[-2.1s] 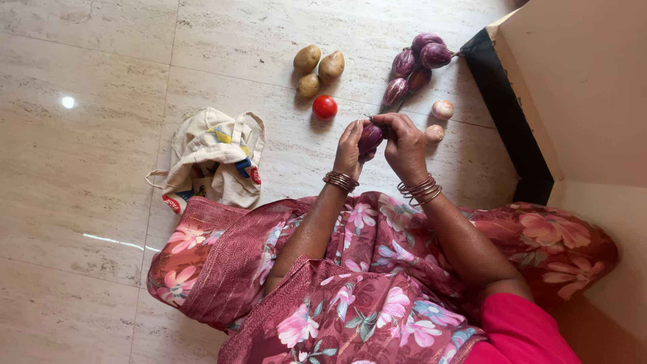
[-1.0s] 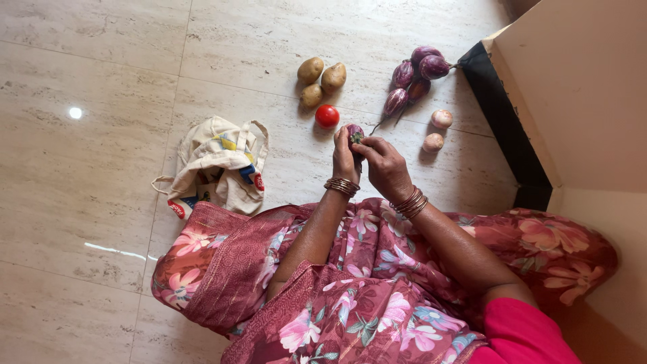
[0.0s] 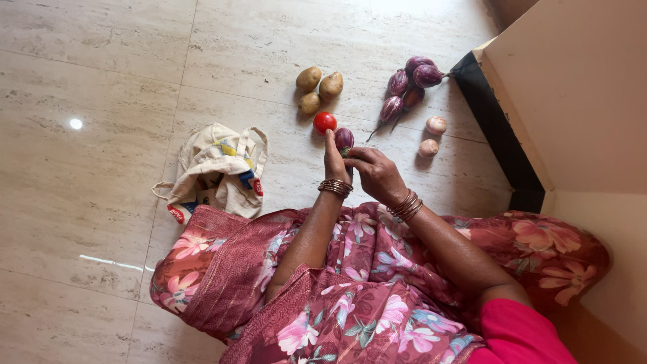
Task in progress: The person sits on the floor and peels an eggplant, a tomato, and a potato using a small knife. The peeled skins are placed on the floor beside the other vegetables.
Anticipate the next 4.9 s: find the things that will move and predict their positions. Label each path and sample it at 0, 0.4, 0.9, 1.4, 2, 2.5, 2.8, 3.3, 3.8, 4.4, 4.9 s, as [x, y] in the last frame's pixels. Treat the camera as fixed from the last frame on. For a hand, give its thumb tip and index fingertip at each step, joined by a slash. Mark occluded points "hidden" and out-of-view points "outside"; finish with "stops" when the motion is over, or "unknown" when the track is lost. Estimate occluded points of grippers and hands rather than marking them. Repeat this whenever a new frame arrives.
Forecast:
small purple striped eggplant: [344, 142] [361, 151] [359, 143] [352, 139] [355, 141] [362, 144] [349, 140] [353, 134] [363, 137] [368, 139] [374, 141]
small dark green scrub pad: [345, 153] [361, 139] [356, 148] [349, 151] [354, 150] [362, 140] [350, 159] [354, 151] [362, 140] [358, 151] [366, 145]
left hand: [325, 133]/[340, 128] [350, 137]/[360, 133] [346, 134]/[359, 130] [338, 131]/[350, 126] [338, 133]/[350, 129] [351, 131]/[361, 130] [337, 130]/[344, 125] [339, 126]/[347, 121] [346, 128]/[359, 122] [348, 130]/[362, 126] [362, 133]/[376, 133]
right hand: [359, 165]/[347, 161] [374, 147]/[364, 141] [370, 150]/[362, 148] [359, 160]/[352, 155] [361, 160]/[356, 154] [372, 146]/[367, 142] [362, 166]/[352, 162] [360, 159]/[356, 156] [367, 147]/[364, 143] [365, 154]/[361, 154] [372, 145]/[369, 143]

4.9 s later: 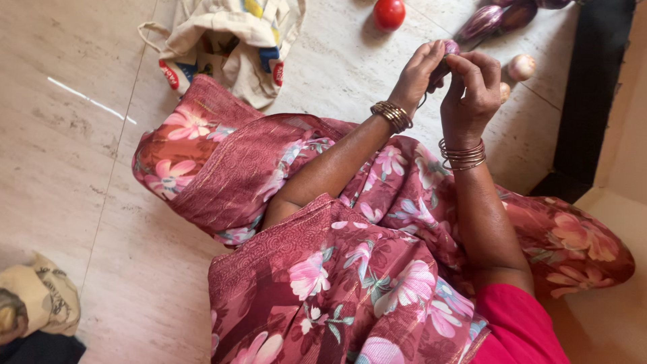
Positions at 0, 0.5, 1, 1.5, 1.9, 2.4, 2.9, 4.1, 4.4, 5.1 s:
small purple striped eggplant: [445, 59] [430, 45] [432, 52] [430, 74] [442, 60] [449, 71] [456, 51] [431, 50] [426, 54] [427, 48]
small dark green scrub pad: [447, 59] [432, 61] [435, 64] [444, 66] [455, 48] [466, 71] [472, 41] [454, 21] [448, 29] [447, 35]
left hand: [438, 42]/[452, 49] [418, 26]/[435, 30] [418, 31]/[433, 32] [425, 50]/[439, 56] [437, 33]/[453, 43] [443, 45]/[457, 48] [454, 23]/[467, 27] [422, 23]/[434, 30] stops
right hand: [453, 62]/[453, 58] [439, 76]/[434, 69] [445, 64]/[442, 59] [455, 66]/[453, 63] [468, 55]/[465, 50] [475, 72]/[471, 69] [484, 43]/[478, 31] [466, 23]/[463, 14] [459, 33]/[455, 25] [455, 48]/[449, 40]

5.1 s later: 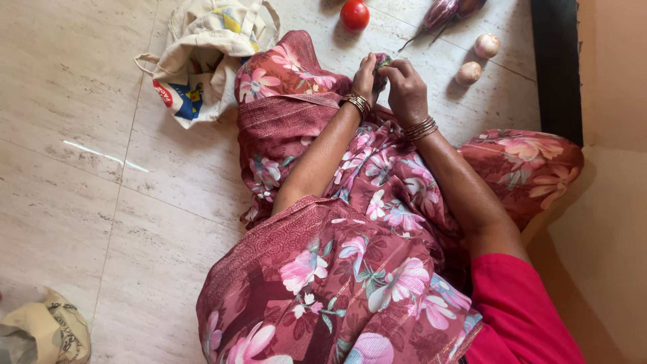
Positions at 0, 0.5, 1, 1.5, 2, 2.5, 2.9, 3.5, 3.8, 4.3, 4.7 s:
small purple striped eggplant: [380, 69] [380, 71] [379, 77] [382, 70] [385, 76] [379, 70] [382, 70] [405, 17] outside outside outside
small dark green scrub pad: [382, 66] [381, 72] [388, 67] [382, 75] [395, 67] [382, 76] [391, 72] [397, 83] [405, 84] [392, 82] [385, 86]
cream printed cloth bag: [205, 58] [205, 58] [205, 58] [205, 58] [205, 58] [205, 58] [205, 58] [205, 58] [205, 58] [205, 58] [218, 48]
left hand: [370, 53]/[381, 55] [369, 56]/[381, 58] [369, 59]/[382, 61] [376, 55]/[385, 63] [381, 56]/[393, 62] [373, 57]/[384, 56] [375, 55]/[387, 55] [417, 13]/outside [482, 18]/outside [416, 18]/outside [224, 70]/[212, 69]
right hand: [392, 75]/[384, 70] [388, 81]/[382, 75] [397, 72]/[392, 69] [388, 71]/[388, 69] [404, 68]/[403, 63] [394, 82]/[387, 73] [400, 74]/[396, 67] [403, 83]/[397, 79] [407, 86]/[403, 76] [402, 81]/[392, 79] [392, 84]/[386, 80]

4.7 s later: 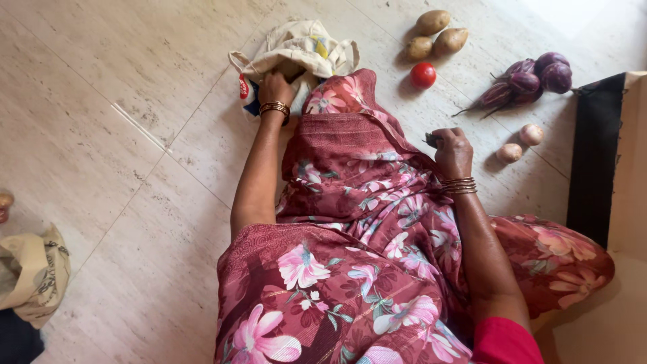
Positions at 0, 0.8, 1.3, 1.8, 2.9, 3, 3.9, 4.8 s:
orange-red tomato: hidden hidden [287, 98] [447, 121] [432, 132] stops
small dark green scrub pad: [432, 140] [428, 138] [438, 136] [470, 119] [436, 155] [461, 141] [450, 137] [446, 140]
cream printed cloth bag: [293, 61] [301, 67] [296, 70] [313, 83] stops
left hand: [294, 81]/[283, 77] [314, 97]/[308, 85] [280, 83]/[281, 86] [444, 108]/[449, 108] [429, 114]/[433, 117] [431, 117]/[437, 122] [435, 117]/[439, 123] [437, 116]/[441, 122]
right hand: [439, 140]/[435, 134] [433, 138]/[428, 133] [444, 137]/[443, 128] [475, 127]/[480, 116] [444, 158]/[441, 153] [465, 144]/[465, 138] [458, 139]/[452, 133] [457, 140]/[450, 134]

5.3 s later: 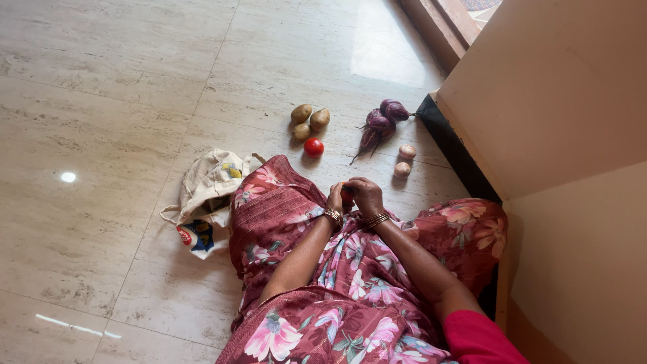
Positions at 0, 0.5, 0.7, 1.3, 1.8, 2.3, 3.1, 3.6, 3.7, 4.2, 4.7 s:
small dark green scrub pad: [347, 190] [345, 189] [354, 186] [356, 187] [348, 189] [349, 185] [349, 186] [355, 183] [357, 181] [353, 182] [349, 184]
right hand: [353, 187]/[347, 183] [352, 190]/[346, 186] [361, 183]/[354, 179] [360, 185]/[355, 178] [348, 189]/[348, 183] [351, 187]/[350, 182] [352, 189]/[350, 183] [360, 183]/[356, 177] [362, 180]/[359, 175] [363, 184]/[355, 176] [357, 185]/[352, 181]

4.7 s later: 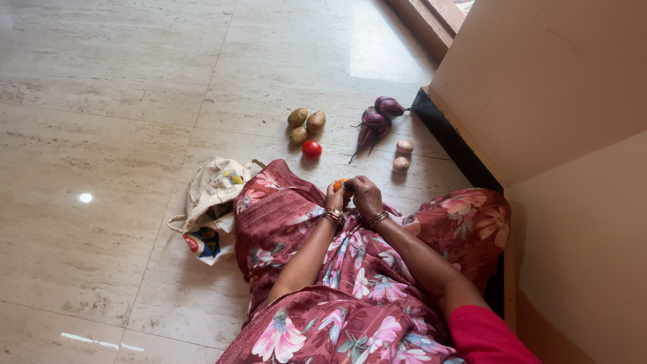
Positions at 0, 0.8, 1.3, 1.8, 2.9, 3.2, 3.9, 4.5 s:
orange-red tomato: [340, 187] [342, 189] [344, 189] [347, 190] [343, 189] [343, 189] [344, 183] [345, 174]
small dark green scrub pad: [348, 186] [345, 189] [347, 186] [350, 183] [345, 183] [348, 182] [353, 177] [350, 165]
left hand: [344, 176]/[343, 175] [337, 175]/[339, 179] [334, 175]/[346, 182] [338, 174]/[349, 182] [333, 168]/[348, 174] [335, 172]/[349, 178] [335, 166]/[351, 176] [333, 160]/[346, 167]
right hand: [355, 187]/[350, 183] [353, 187]/[345, 183] [352, 187]/[347, 182] [356, 183]/[352, 178] [350, 182]/[344, 178] [352, 183]/[347, 177] [357, 180]/[353, 174] [357, 168]/[352, 161]

